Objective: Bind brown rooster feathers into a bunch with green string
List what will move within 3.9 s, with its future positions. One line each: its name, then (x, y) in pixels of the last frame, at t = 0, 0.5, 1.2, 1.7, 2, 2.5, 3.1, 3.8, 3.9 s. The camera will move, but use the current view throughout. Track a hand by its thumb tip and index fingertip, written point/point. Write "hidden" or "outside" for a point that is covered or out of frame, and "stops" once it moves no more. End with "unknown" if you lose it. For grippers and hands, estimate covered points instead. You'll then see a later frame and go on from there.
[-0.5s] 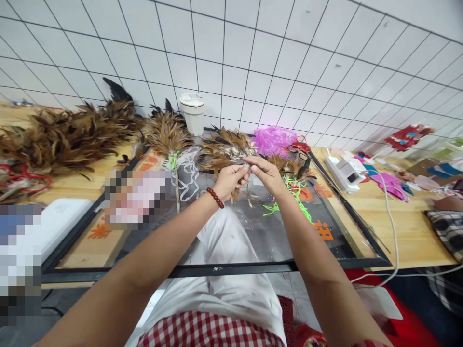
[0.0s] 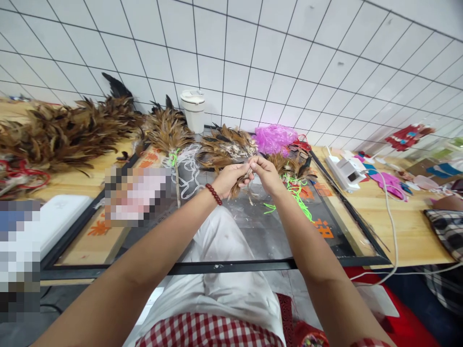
piece of green string: hidden hidden hidden hidden hidden (290, 191) (309, 185) (255, 162) (253, 162)
left hand: (253, 163)/(252, 173) (252, 167)/(247, 174) (253, 168)/(251, 175) (246, 161)/(245, 169) (245, 161)/(244, 168) (243, 162)/(244, 167) (238, 159)/(239, 165) (253, 165)/(249, 174) (253, 165)/(250, 174)
right hand: (251, 162)/(250, 167) (248, 166)/(244, 162) (248, 162)/(247, 166) (271, 184)/(267, 185) (287, 198)/(280, 197) (291, 194)/(291, 195) (317, 179)/(315, 177) (262, 160)/(260, 162) (257, 163)/(255, 162)

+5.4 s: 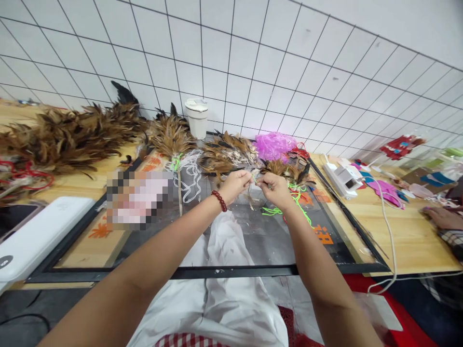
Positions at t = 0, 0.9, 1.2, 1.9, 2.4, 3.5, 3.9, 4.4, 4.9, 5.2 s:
piece of green string: (255, 179) (251, 176) (253, 178) (249, 187) (249, 186) (239, 173) (247, 174) (249, 176) stops
right hand: (258, 184)/(256, 188) (251, 177)/(251, 177) (255, 181)/(255, 183) (253, 184)/(250, 179) (255, 182)/(255, 186) (254, 181)/(253, 181) (249, 184)/(248, 188) (251, 177)/(250, 172) (251, 180)/(251, 181) (251, 180)/(253, 181)

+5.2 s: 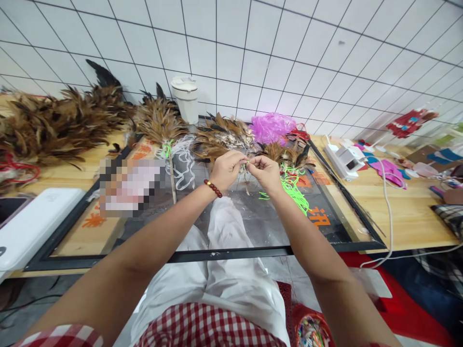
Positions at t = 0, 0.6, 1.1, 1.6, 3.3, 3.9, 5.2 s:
small bunch of brown feathers: (240, 167) (239, 165) (243, 167) (245, 171) (243, 169) (249, 174) (248, 160)
piece of green string: (245, 162) (248, 161) (247, 163) (252, 165) (254, 163) (260, 166) (251, 168)
left hand: (244, 160)/(249, 163) (243, 158)/(244, 161) (250, 170)/(254, 155) (252, 163)/(250, 167) (250, 163)/(248, 163) (252, 168)/(252, 166) (253, 162)/(250, 166)
right hand: (245, 164)/(248, 165) (254, 161)/(255, 164) (251, 163)/(253, 163) (258, 159)/(263, 157) (259, 159)/(267, 159) unknown

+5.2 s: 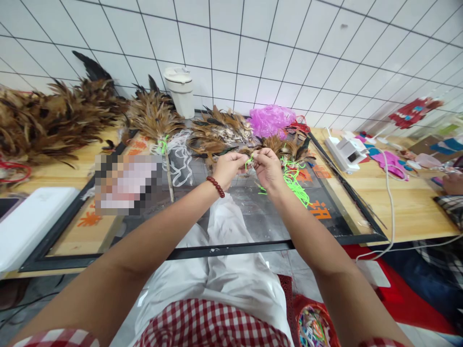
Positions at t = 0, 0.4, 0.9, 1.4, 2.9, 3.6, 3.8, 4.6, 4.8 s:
small bunch of brown feathers: (246, 154) (248, 154) (247, 158) (248, 160) (243, 153) (245, 147) (243, 145) (242, 146) (246, 149)
piece of green string: (250, 162) (252, 157) (253, 166) (249, 161) (241, 164) (236, 160) stops
left hand: (252, 156)/(248, 160) (258, 159)/(251, 159) (251, 159)/(251, 163) (258, 163)/(252, 164) (237, 152)/(240, 153) (248, 159)/(243, 157) (245, 156)/(239, 155) (240, 155)/(234, 154) (244, 158)/(238, 155)
right hand: (254, 156)/(262, 155) (254, 156)/(262, 157) (256, 156)/(264, 157) (253, 156)/(261, 156) (249, 156)/(251, 157) (248, 160)/(252, 151) (242, 162)/(248, 154) (246, 163)/(248, 165) (244, 161)/(247, 155)

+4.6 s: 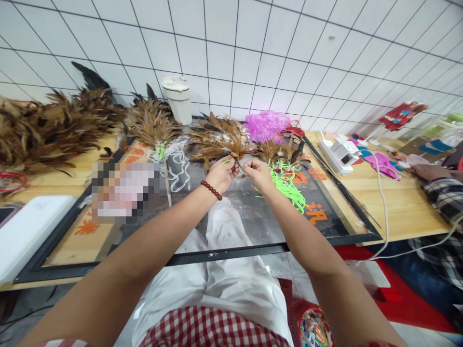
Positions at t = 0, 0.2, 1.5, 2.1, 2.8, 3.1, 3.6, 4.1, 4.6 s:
dark rooster feather: hidden hidden hidden hidden (227, 159) (238, 166) (239, 166) (242, 148) (223, 152)
left hand: (237, 160)/(231, 159) (240, 163)/(235, 160) (240, 165)/(236, 163) (253, 172)/(250, 172) (265, 186)/(257, 197) (234, 154)/(238, 165) (227, 153)/(229, 158) (241, 163)/(241, 164) (234, 156)/(231, 157)
right hand: (242, 167)/(245, 170) (240, 166)/(243, 160) unknown

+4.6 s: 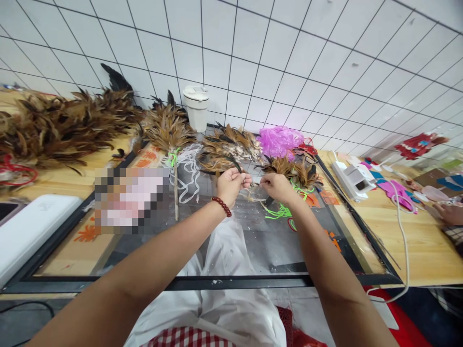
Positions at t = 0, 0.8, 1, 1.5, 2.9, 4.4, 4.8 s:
dark rooster feather: (237, 166) (239, 166) (241, 166) (246, 172) (248, 162) (243, 163) (244, 164)
left hand: (248, 171)/(243, 172) (250, 172)/(250, 176) (252, 174)/(252, 177) (258, 182)/(258, 184) (254, 176)/(253, 178) stops
right hand: (261, 185)/(260, 187) (249, 178)/(251, 178) (249, 178)/(251, 178) (256, 178)/(254, 178) (260, 167)/(261, 171) (255, 174)/(256, 177) (253, 176)/(252, 178)

